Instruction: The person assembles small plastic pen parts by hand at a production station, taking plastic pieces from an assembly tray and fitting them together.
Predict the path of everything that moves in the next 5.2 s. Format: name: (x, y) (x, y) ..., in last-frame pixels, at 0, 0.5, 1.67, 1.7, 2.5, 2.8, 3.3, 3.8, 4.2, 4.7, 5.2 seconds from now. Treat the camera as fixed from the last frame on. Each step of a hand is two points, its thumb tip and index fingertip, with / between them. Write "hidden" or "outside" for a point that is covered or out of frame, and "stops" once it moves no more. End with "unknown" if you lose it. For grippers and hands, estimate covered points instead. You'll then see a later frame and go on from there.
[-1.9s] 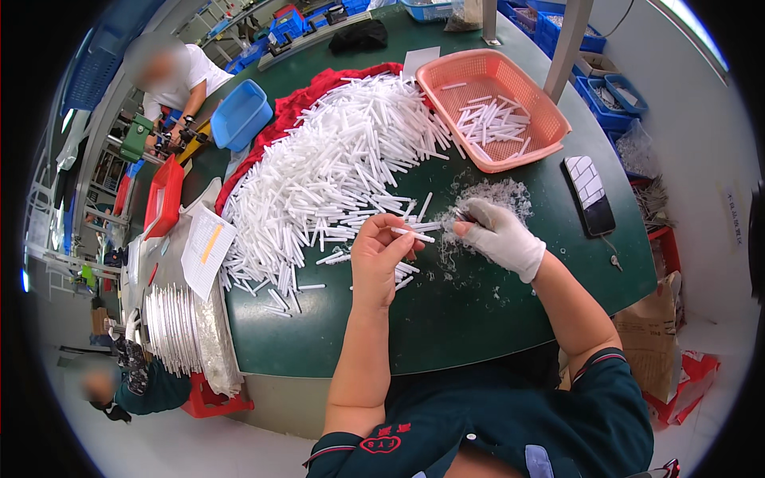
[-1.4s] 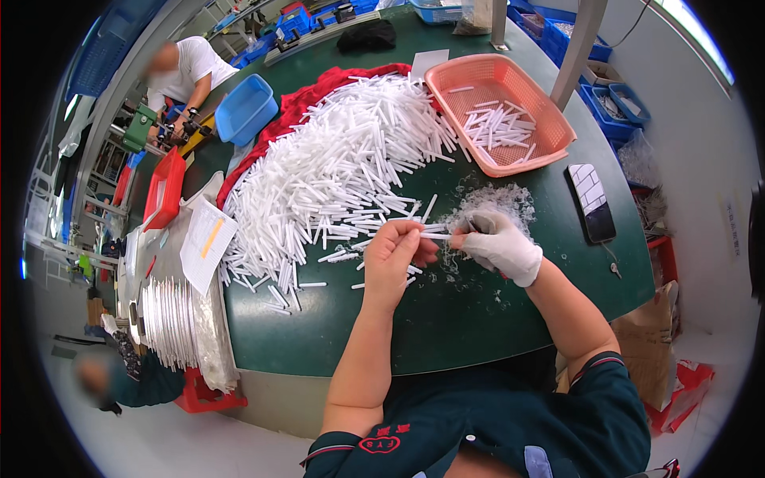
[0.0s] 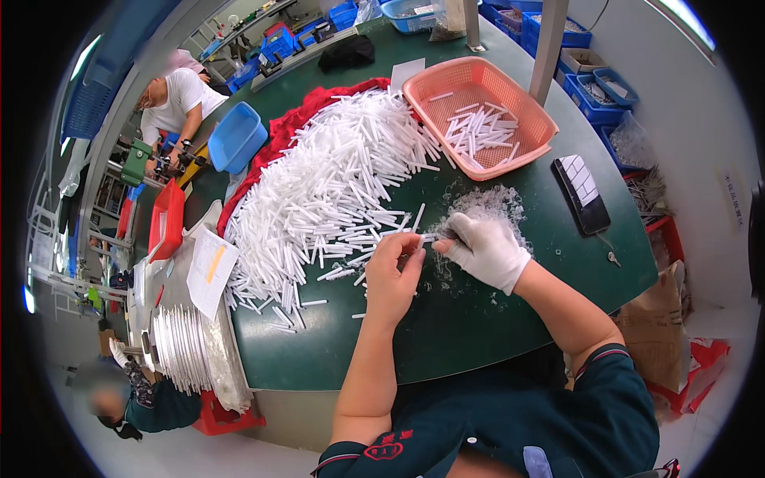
red-handled snips: (452, 235) (446, 241) (463, 233) (463, 234) (494, 252) (508, 217) (455, 231) (456, 243) (446, 247) stops
white plastic pen tube: (424, 240) (431, 246) (437, 247) (438, 248) (445, 222) hidden hidden hidden hidden hidden hidden
left hand: (421, 252)/(415, 241) (438, 255)/(428, 251) (432, 259)/(429, 250) (435, 259)/(432, 250) (400, 249)/(397, 245) (397, 302)/(398, 293) (403, 294)/(410, 287) (426, 272)/(421, 252) (431, 266)/(417, 256) stops
right hand: (439, 246)/(457, 235) (436, 254)/(460, 241) (448, 248)/(458, 242) (447, 249)/(455, 245) (466, 212)/(471, 224) (491, 168)/(484, 182) (447, 239)/(459, 237) (439, 256)/(458, 248) (437, 262)/(457, 247) (437, 261)/(460, 249) (437, 259)/(462, 250)

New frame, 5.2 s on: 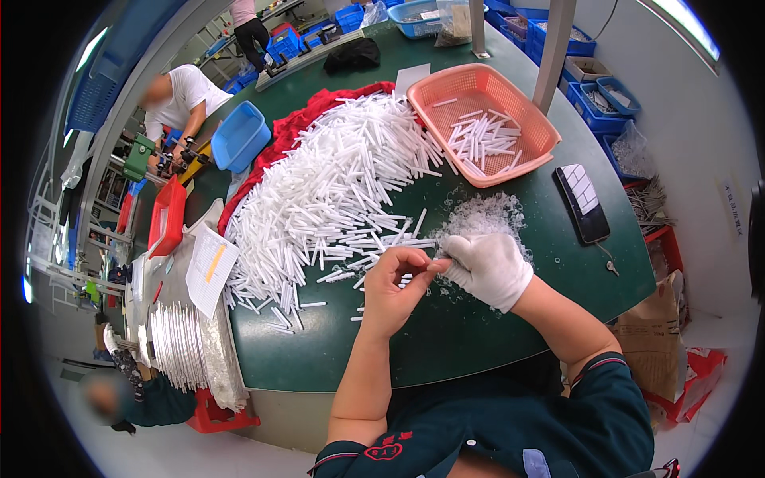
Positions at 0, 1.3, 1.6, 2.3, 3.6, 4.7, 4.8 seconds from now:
red-handled snips: (446, 255) (470, 238) (474, 237) (467, 245) (539, 211) (482, 232) (475, 239)
white plastic pen tube: (433, 262) (442, 250) (439, 249) (439, 250) (424, 249) (419, 253) (425, 256)
left hand: (432, 270)/(421, 263) (439, 267)/(444, 267) (427, 260)/(437, 272) (441, 264)/(446, 268) (419, 258)/(410, 260) stops
right hand: (438, 265)/(463, 257) (444, 245)/(448, 245) (447, 240)/(448, 240) (442, 251)/(446, 247) (548, 160)/(546, 166) (467, 240)/(462, 223) (459, 249)/(454, 233)

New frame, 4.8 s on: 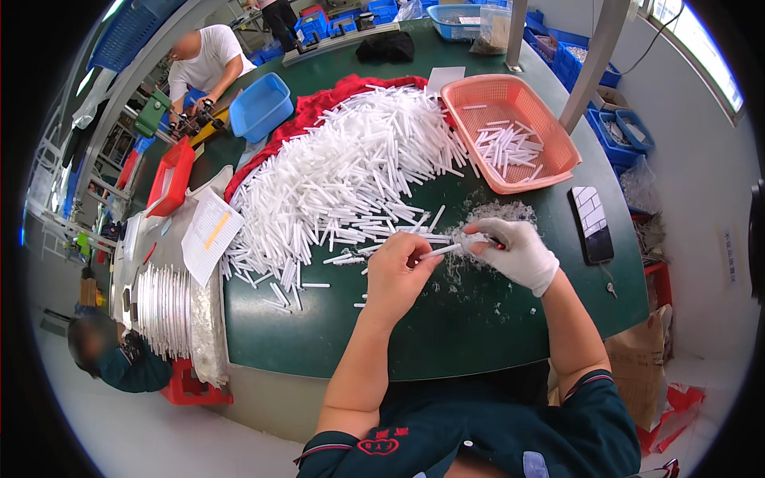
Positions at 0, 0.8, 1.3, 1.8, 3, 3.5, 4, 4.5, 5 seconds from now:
red-handled snips: (491, 241) (518, 236) (499, 258) (486, 237) (480, 240) (481, 249) (468, 247) (485, 261) (478, 251)
white plastic pen tube: hidden hidden hidden hidden (452, 257) (453, 252) (452, 251) (445, 247) (426, 247)
left hand: (435, 258)/(424, 253) (411, 271)/(406, 264) (424, 273)/(426, 268) (426, 259)/(427, 248) (450, 261)/(443, 254) (449, 260)/(438, 254) (452, 263)/(441, 258) (448, 260)/(435, 239) (416, 237)/(416, 223)
right hand: (475, 248)/(471, 233) (513, 188)/(496, 192) (471, 228)/(467, 232) (463, 239)/(463, 235) (471, 235)/(467, 235) (467, 256)/(472, 249) (461, 254)/(481, 249) (473, 274)/(476, 279) (458, 261)/(469, 262)

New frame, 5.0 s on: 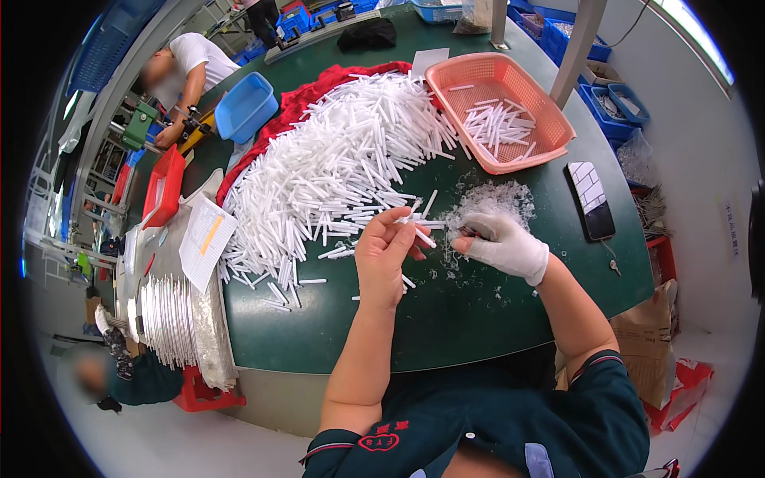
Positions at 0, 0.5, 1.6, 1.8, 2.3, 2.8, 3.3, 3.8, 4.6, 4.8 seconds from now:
red-handled snips: (475, 234) (474, 239) (461, 230) (471, 217) (469, 231) (473, 241) (483, 254) (490, 234) (516, 239) (475, 237)
left hand: (409, 224)/(408, 210) (404, 221)/(410, 221) (407, 254)/(412, 245) (427, 245)/(427, 228) (423, 240)/(420, 218) (418, 232)/(420, 228) (431, 240)/(429, 243) (410, 229)/(412, 231) (406, 227)/(410, 221) (418, 231)/(420, 226)
right hand: (454, 246)/(466, 246) (451, 250)/(453, 249) (453, 240)/(458, 229) (461, 224)/(466, 221) (453, 240)/(457, 234) (448, 258)/(452, 255) (452, 247)/(454, 243) (459, 239)/(463, 231) (480, 216)/(484, 214) (455, 247)/(458, 234)

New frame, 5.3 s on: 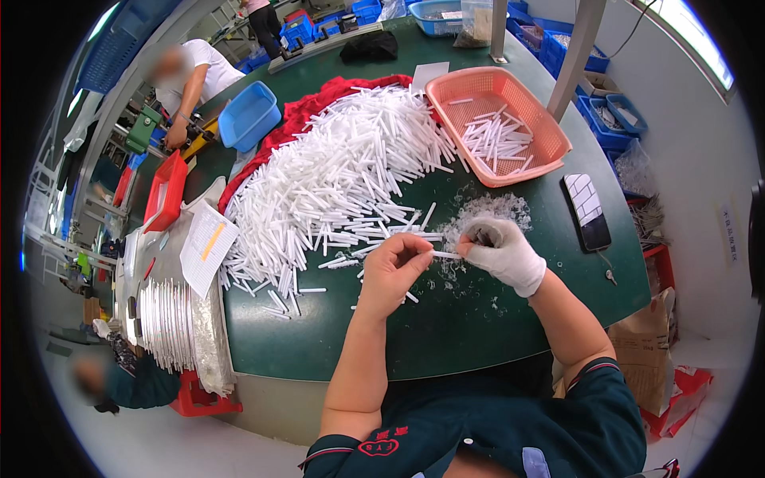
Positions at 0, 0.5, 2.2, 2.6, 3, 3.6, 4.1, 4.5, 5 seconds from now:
red-handled snips: (483, 240) (507, 250) (505, 232) (477, 245) (492, 237) (486, 235) (482, 238) (508, 246) (468, 248)
left hand: (429, 256)/(429, 247) (434, 257)/(436, 251) (442, 264)/(449, 270) (441, 261)/(447, 264) (447, 266)/(448, 265) (444, 264)/(442, 261) (455, 266)/(451, 261) (452, 265)/(448, 259) (447, 259)/(443, 256)
right hand: (459, 250)/(462, 249) (479, 225)/(484, 226) (478, 229)/(483, 224) (456, 253)/(459, 241) (465, 242)/(468, 238) (467, 246)/(467, 234) (457, 246)/(459, 243) (485, 221)/(485, 221) (449, 264)/(469, 244)

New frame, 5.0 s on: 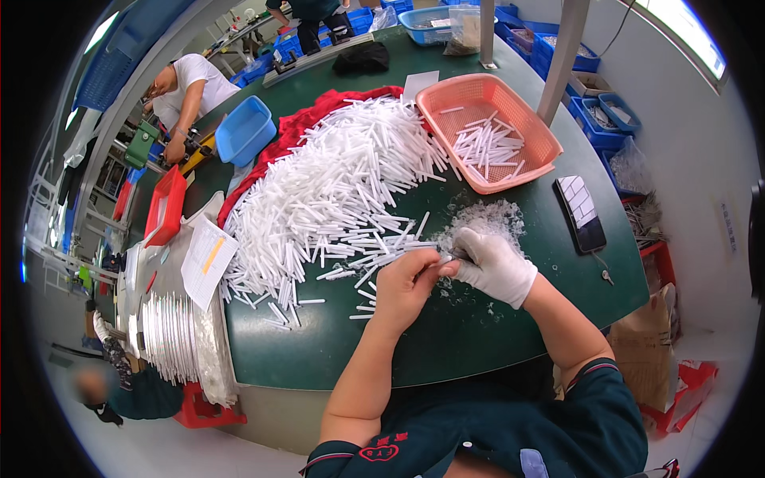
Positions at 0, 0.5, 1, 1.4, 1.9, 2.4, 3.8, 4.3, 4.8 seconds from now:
red-handled snips: (461, 256) (460, 255) (460, 254) (460, 255) (470, 252) (479, 249) (471, 241) (486, 265) (465, 251)
white plastic pen tube: hidden hidden hidden hidden hidden hidden (413, 258) (422, 251) (437, 257)
right hand: (443, 272)/(462, 252) (442, 270)/(464, 255) (443, 270)/(465, 255) (443, 269)/(468, 256) (450, 270)/(464, 259) (454, 264)/(457, 259) (452, 249)/(456, 241) (453, 257)/(449, 252) (438, 268)/(451, 254)

